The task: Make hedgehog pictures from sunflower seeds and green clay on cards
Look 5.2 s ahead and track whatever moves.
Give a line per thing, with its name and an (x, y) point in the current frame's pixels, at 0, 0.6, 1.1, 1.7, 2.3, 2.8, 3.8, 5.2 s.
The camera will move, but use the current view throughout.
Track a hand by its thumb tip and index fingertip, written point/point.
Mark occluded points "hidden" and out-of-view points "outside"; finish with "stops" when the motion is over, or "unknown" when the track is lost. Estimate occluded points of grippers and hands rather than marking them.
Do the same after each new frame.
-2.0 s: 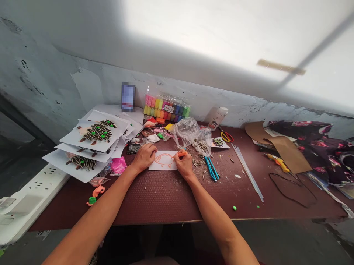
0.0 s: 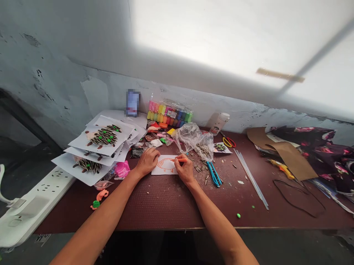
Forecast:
orange marker pen: (181, 160) (181, 160) (181, 160) (176, 161) stops
right hand: (175, 158)/(174, 162) (176, 158)/(174, 162) (176, 158)/(174, 162) (171, 159)/(169, 162) (168, 159)/(166, 162) (169, 159)/(167, 163) stops

